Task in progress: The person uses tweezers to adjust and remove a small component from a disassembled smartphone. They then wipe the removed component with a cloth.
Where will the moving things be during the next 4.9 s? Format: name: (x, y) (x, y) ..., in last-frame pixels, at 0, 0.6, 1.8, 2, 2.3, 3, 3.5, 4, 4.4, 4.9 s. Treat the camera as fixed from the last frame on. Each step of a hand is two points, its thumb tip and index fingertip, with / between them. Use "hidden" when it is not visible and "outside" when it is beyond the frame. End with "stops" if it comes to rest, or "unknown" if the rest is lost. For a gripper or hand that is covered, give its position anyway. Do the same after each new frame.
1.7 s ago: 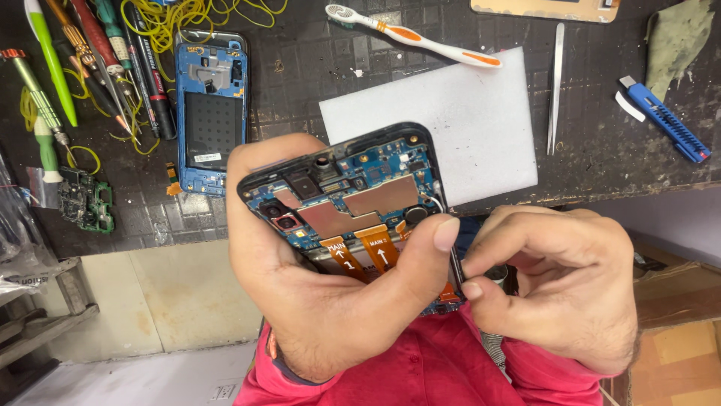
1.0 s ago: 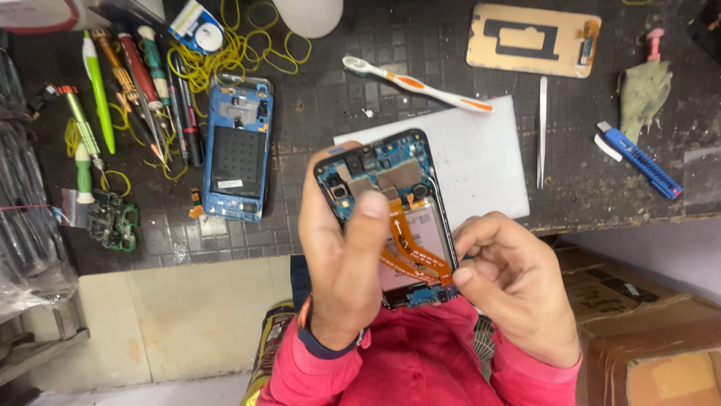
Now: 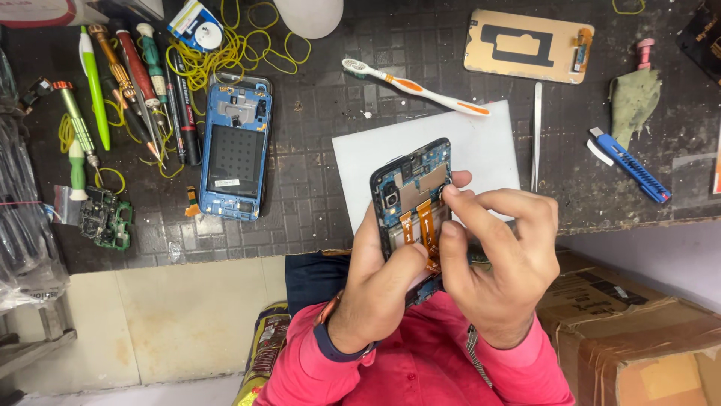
opened smartphone with orange flex cables: (415, 220) (420, 212) (398, 216) (411, 203) (454, 178) (425, 172) (446, 176) stops
small black phone component: (235, 121) (235, 121) (235, 121) (235, 121) (235, 121) hidden hidden (401, 264) (407, 276) (426, 266)
left hand: (416, 251)/(437, 173) (421, 246)/(440, 169) (405, 226)/(407, 177) (431, 231)/(421, 183) (371, 208)/(352, 173) (241, 119)/(226, 114) (226, 123)/(219, 111) (391, 268)/(396, 260) (398, 281)/(407, 271) (411, 281)/(419, 270)
right hand: (454, 218)/(453, 191) (461, 211)/(443, 186) (431, 234)/(424, 217) (442, 224)/(429, 208) (497, 178)/(492, 163) (454, 167)/(446, 148) (466, 168)/(471, 141) (402, 266)/(412, 252) (408, 273)/(422, 262) (420, 269)/(442, 260)

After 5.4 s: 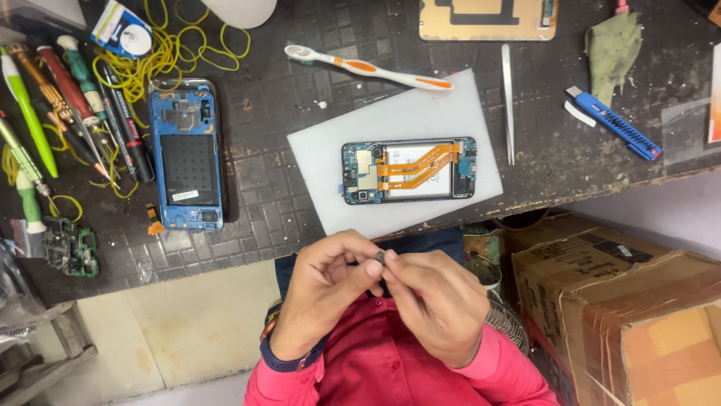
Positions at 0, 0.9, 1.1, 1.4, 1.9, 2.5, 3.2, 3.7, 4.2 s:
small black phone component: (381, 257) (352, 179) (353, 160) (350, 121) (367, 107) hidden hidden hidden (399, 159)
olive green cloth: (613, 52) (632, 34) outside (481, 81) (495, 70) (408, 149) (407, 194) (413, 211) (418, 180)
left hand: (376, 263)/(383, 257) (348, 184)/(342, 177) (352, 167)/(342, 159) (359, 132)/(345, 121) (375, 119)/(368, 96) (400, 156)/(372, 145) (407, 177)/(367, 167) (409, 182)/(370, 177) (394, 167)/(356, 125)
right hand: (385, 262)/(396, 256) (631, 72)/(648, 61) (664, 50)/(691, 36) (494, 80)/(521, 76) (462, 63)/(487, 50) (415, 149)/(423, 139) (425, 174)/(432, 165) (426, 179)/(425, 172) (446, 165)/(453, 155)

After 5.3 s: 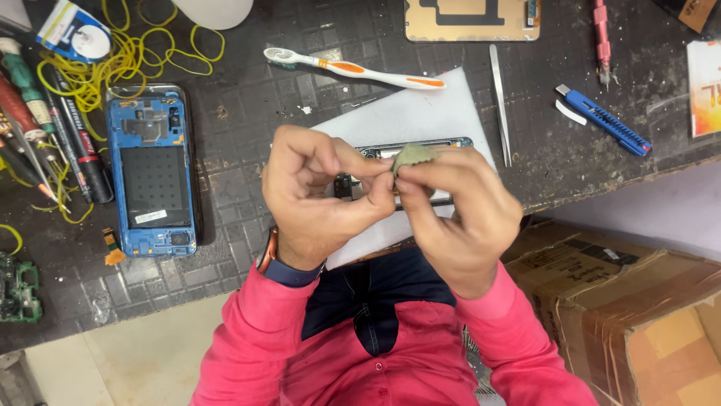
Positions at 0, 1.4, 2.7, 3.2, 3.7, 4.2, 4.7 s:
olive green cloth: (411, 160) (417, 159) (424, 153) (423, 169) (419, 170) (435, 194) (417, 181)
left hand: (390, 177)/(333, 157) (403, 183)/(349, 176) (408, 199)/(348, 197) (401, 210)/(348, 182) (402, 211)/(349, 172) (395, 206)/(337, 165) (402, 200)/(343, 168)
right hand: (402, 175)/(414, 168) (402, 173)/(420, 167) (403, 186)/(420, 182) (404, 195)/(420, 192) (401, 201)/(424, 193) (453, 198)/(479, 187) (403, 192)/(416, 194)

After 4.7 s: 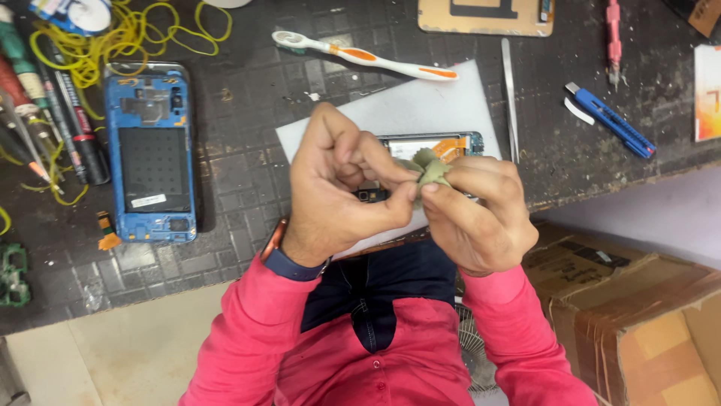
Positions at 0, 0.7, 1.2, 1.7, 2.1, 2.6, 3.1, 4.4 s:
olive green cloth: (430, 170) (432, 173) (432, 176) (431, 177) (433, 180) (433, 181) (439, 183) (427, 173)
left hand: (413, 189)/(354, 153) (419, 196)/(372, 155) (420, 200)/(374, 157) (418, 198)/(374, 157) (419, 201)/(376, 161) (419, 201)/(375, 161) (418, 198)/(369, 158) (415, 195)/(366, 158)
right hand: (414, 181)/(430, 183) (422, 177)/(435, 185) (425, 179)/(437, 188) (425, 180)/(435, 190) (418, 180)/(436, 193) (427, 176)/(438, 196) (434, 191)/(459, 188) (411, 186)/(432, 185)

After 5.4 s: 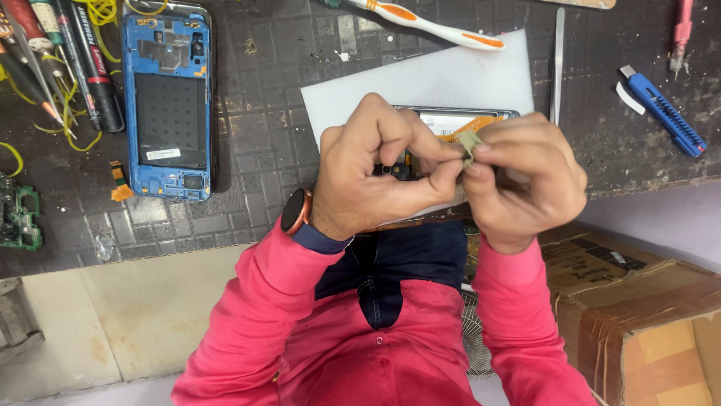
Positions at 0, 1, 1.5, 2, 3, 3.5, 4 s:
olive green cloth: (469, 144) (461, 171) (465, 165) (466, 165) (483, 165) (475, 167) (471, 179)
left hand: (461, 164)/(393, 151) (452, 168)/(379, 149) (453, 163)/(381, 149) (448, 167)/(377, 145) (447, 166)/(379, 131) (453, 164)/(380, 144) (463, 171)/(393, 174)
right hand: (464, 153)/(487, 143) (466, 163)/(473, 151) (470, 152)/(481, 150) (472, 153)/(473, 141) (510, 148)/(505, 144) (476, 157)/(486, 150) (484, 168)/(486, 163)

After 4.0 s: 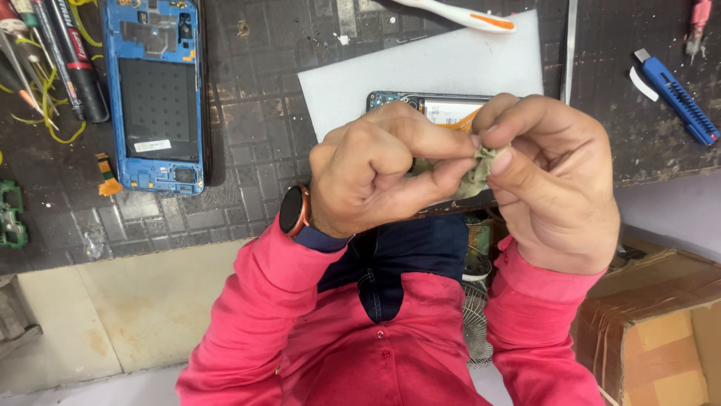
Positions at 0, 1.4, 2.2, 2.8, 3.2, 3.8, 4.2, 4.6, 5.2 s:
small black phone component: hidden (477, 154) (463, 136) (463, 135) (460, 135) stops
olive green cloth: (478, 171) (472, 171) (462, 154) (474, 137) (469, 134) stops
left hand: (469, 163)/(393, 167) (457, 158)/(383, 144) (444, 143)/(371, 110) (451, 145)/(375, 119) (450, 146)/(375, 121) (451, 148)/(378, 123) (450, 148)/(378, 123) (449, 150)/(377, 123) (446, 148)/(371, 124)
right hand: (492, 159)/(494, 153) (489, 143)/(481, 140) (476, 144)/(505, 139) (454, 128)/(482, 142) (441, 134)/(477, 141) (444, 133)/(480, 141) (451, 128)/(482, 141) (441, 135)/(477, 142) (440, 133)/(471, 145)

